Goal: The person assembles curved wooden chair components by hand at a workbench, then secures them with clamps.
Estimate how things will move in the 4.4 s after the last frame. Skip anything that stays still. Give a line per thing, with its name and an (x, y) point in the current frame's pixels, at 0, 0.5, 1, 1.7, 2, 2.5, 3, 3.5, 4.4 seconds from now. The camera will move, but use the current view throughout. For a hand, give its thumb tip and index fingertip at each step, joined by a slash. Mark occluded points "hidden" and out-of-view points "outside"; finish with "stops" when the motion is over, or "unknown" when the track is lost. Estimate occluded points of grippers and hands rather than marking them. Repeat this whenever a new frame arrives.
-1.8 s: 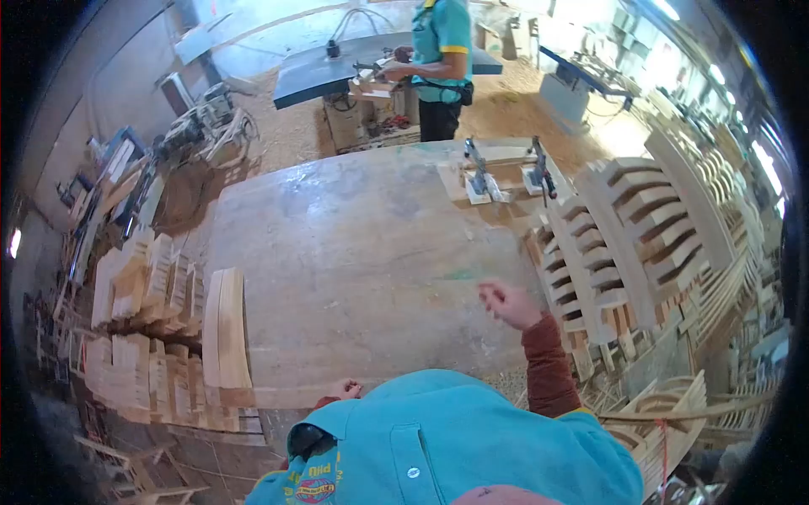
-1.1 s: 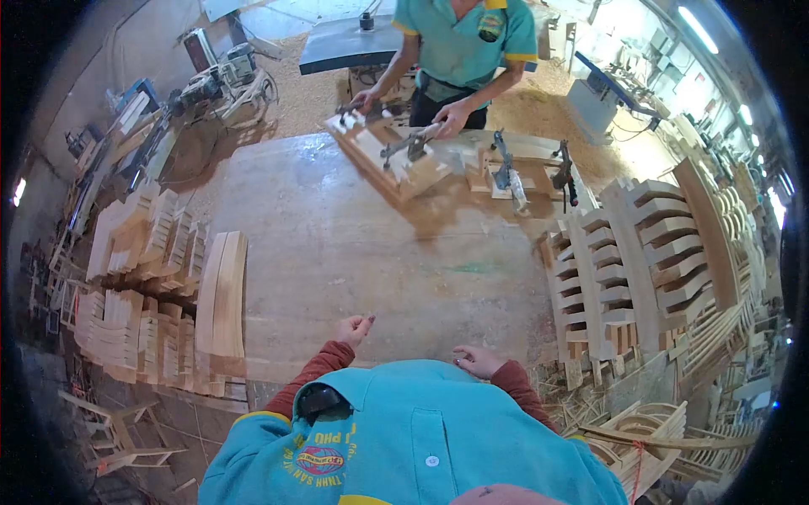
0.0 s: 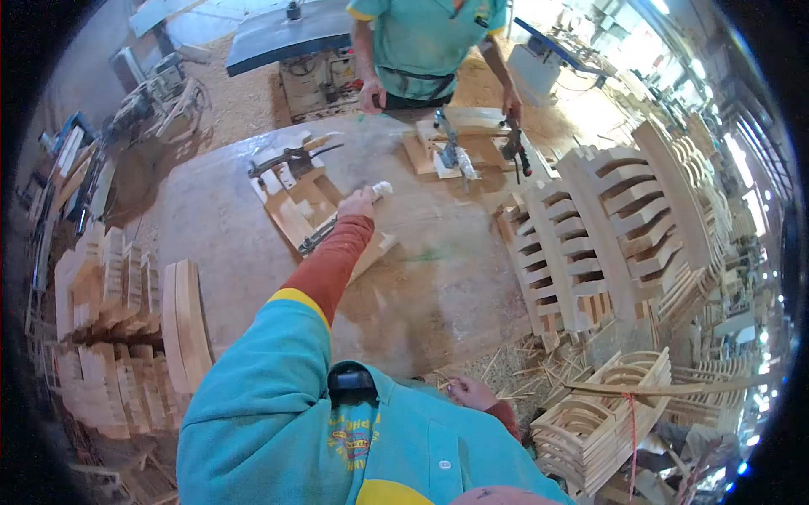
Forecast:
wooden jig with two pale-handled toggle clamps: (316, 212) (307, 318) (332, 319) (369, 319) (375, 321) (373, 323) (377, 320) stops
curved wooden chair slat: (291, 231) (284, 288) (310, 288) (367, 286) (377, 289) stops
left hand: (369, 201)/(369, 193) (333, 365)/(327, 358) (302, 364)/(278, 346) (325, 342)/(307, 316) (338, 336)/(318, 315) (338, 332)/(318, 313) (318, 328)/(304, 315) (323, 337)/(293, 332) (329, 330)/(297, 324)
right hand: (451, 388)/(451, 377) (383, 269)/(383, 241) (374, 295)/(375, 280) (428, 329)/(426, 330) (444, 329)/(440, 328) (470, 325)/(458, 329) (345, 372)/(350, 375) (340, 360)/(335, 371) (335, 358)/(332, 373)

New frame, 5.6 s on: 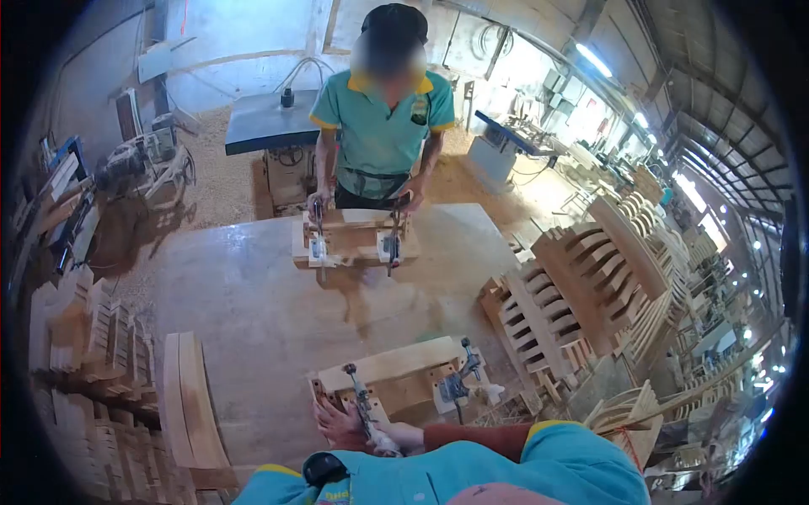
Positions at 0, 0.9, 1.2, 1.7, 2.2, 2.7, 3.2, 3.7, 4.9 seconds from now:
wooden jig with two pale-handled toggle clamps: (402, 389) (396, 391) (396, 391) (403, 384) (413, 384) (394, 385) (397, 387) (397, 387) (383, 403)
curved wooden chair slat: (392, 362) (385, 357) (386, 295) (481, 327) (491, 352) stops
curved wooden chair slat: hidden hidden hidden hidden (648, 250) (644, 246) (635, 247) (587, 283) (367, 373)
left hand: (357, 410)/(327, 405) (303, 475)/(290, 467) (318, 459)/(312, 449) (369, 417)/(344, 401) (364, 418)/(344, 396) (328, 416)/(322, 404) (313, 424)/(310, 412) (422, 344)/(420, 313) (371, 363)/(369, 358)
right hand: (374, 424)/(369, 443) (389, 357)/(378, 348) (428, 317)/(411, 289) (493, 344)/(495, 328) (510, 339)/(500, 327) (643, 259)/(657, 246) (641, 259)/(645, 252) (629, 283)/(625, 274) (472, 383)/(477, 363)

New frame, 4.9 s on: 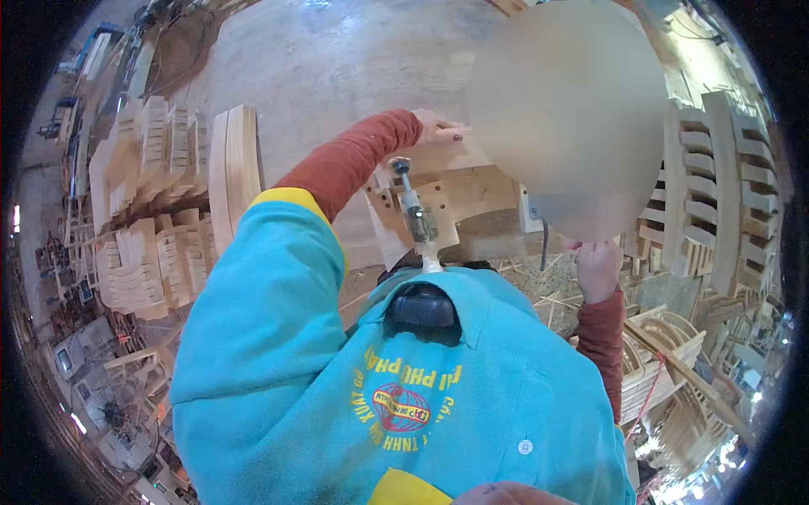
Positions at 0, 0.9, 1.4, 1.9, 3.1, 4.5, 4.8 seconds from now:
wooden jig with two pale-handled toggle clamps: (461, 196) (482, 196) (491, 185) (485, 192) stops
curved wooden chair slat: (449, 149) (488, 153) (491, 149) (471, 152) stops
left hand: (460, 136)/(461, 130) (444, 151)/(441, 153) (444, 154)/(442, 152) unknown
right hand: (587, 222)/(604, 196) (562, 255)/(569, 230) (538, 232)/(549, 220) (599, 350)/(598, 324) (597, 338)/(579, 330) (585, 333)/(572, 334) (567, 324)/(563, 329)

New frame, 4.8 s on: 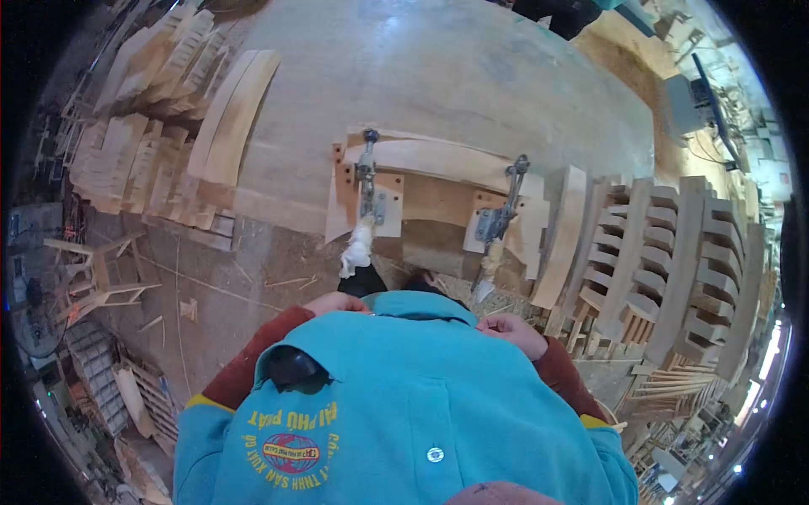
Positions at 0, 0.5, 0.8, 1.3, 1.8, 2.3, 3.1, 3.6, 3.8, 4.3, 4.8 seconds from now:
wooden jig with two pale-handled toggle clamps: (436, 196) (430, 193) (430, 192) (438, 195) (439, 200) (460, 136) (583, 90) (588, 95) stops
curved wooden chair slat: (562, 236) (562, 236) (562, 236) (562, 236) (562, 236) (562, 236) (562, 236) (583, 208) (566, 227) (568, 213) (566, 209)
curved wooden chair slat: (442, 160) (442, 160) (437, 158) (444, 162) (445, 166) (451, 100) (595, 75) (605, 78) stops
left hand: (369, 323)/(369, 327) (363, 223)/(369, 230) (381, 246)/(371, 212) (383, 230)/(367, 211) (388, 225)/(378, 213) (414, 165)/(402, 146) (495, 125)/(501, 107) (396, 215)/(398, 177) (397, 217)/(401, 180) (403, 217)/(402, 182) (395, 214)/(394, 192)
right hand: (478, 333)/(474, 339) (475, 300)/(472, 304) (511, 210)/(518, 185) (499, 223)/(517, 190) (488, 262)/(501, 253) (516, 166)/(523, 164) (635, 129)/(636, 136) (583, 181)/(599, 164) (546, 255)/(577, 242) stops

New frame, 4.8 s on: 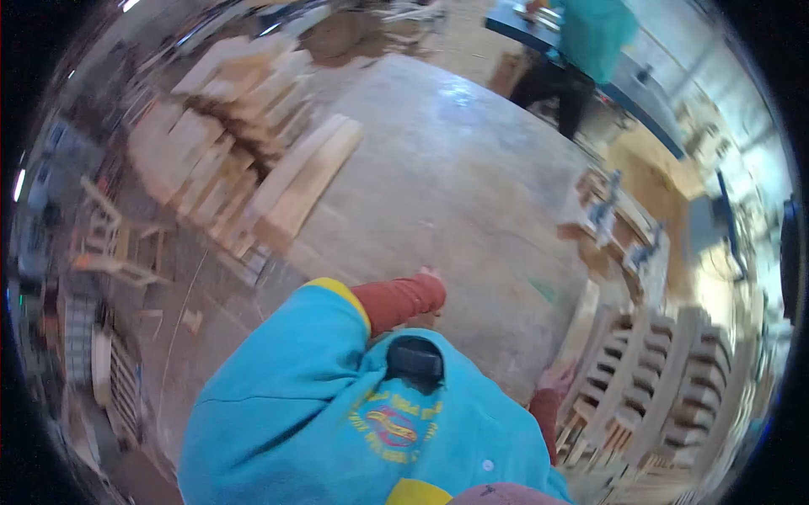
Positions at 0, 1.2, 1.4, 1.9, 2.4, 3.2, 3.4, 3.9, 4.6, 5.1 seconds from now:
wooden jig with red-and-black handled toggle clamp: hidden (507, 28) (507, 28) (507, 28) (492, 161) (466, 214) (459, 221) (457, 222) (451, 220) (453, 217)
white wrapping strip: hidden hidden hidden (563, 112) (563, 112) (477, 276) (474, 286) stops
left hand: (434, 311)/(437, 291) (262, 209)/(261, 215) (276, 206)/(274, 211) (285, 232)/(283, 224) (482, 164)/(491, 149) (473, 269)/(476, 260) (466, 278)/(470, 269) (464, 275)/(474, 270) (464, 268)/(469, 258) (462, 250)/(470, 242)
right hand: (555, 368)/(575, 360) (549, 365)/(567, 354) (538, 362)/(556, 351) (520, 380)/(541, 371) (523, 382)/(544, 373) (488, 281)/(510, 262) (488, 299)/(493, 297) (459, 293)/(455, 292) (476, 260)/(480, 257) (449, 289)/(449, 288)

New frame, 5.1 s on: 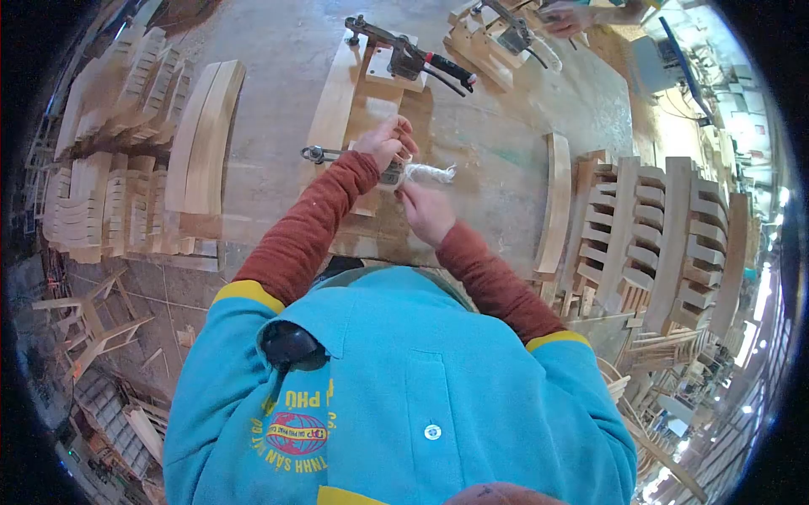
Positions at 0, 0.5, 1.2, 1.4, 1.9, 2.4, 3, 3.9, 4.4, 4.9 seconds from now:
white wrapping strip: (426, 173) (435, 170) (432, 154) (438, 155) (445, 159) (443, 162) (437, 160) (423, 160) (434, 169) (433, 174)
left hand: (399, 145)/(406, 132) (414, 170)/(418, 161) (424, 161)/(425, 156) (435, 162)/(438, 161) (446, 161)/(447, 158) (443, 159)/(441, 160) (448, 161)/(444, 155) (430, 164)/(424, 162) (448, 147)/(442, 152) (450, 164)/(436, 164)
right hand: (402, 196)/(401, 193) (437, 159)/(447, 162) (456, 154)/(458, 164) (445, 162)/(442, 162) (448, 166)/(458, 156) (450, 164)/(453, 157) (449, 160)/(448, 160) (451, 167)/(447, 165) (454, 178)/(451, 175) (454, 178)/(452, 175)

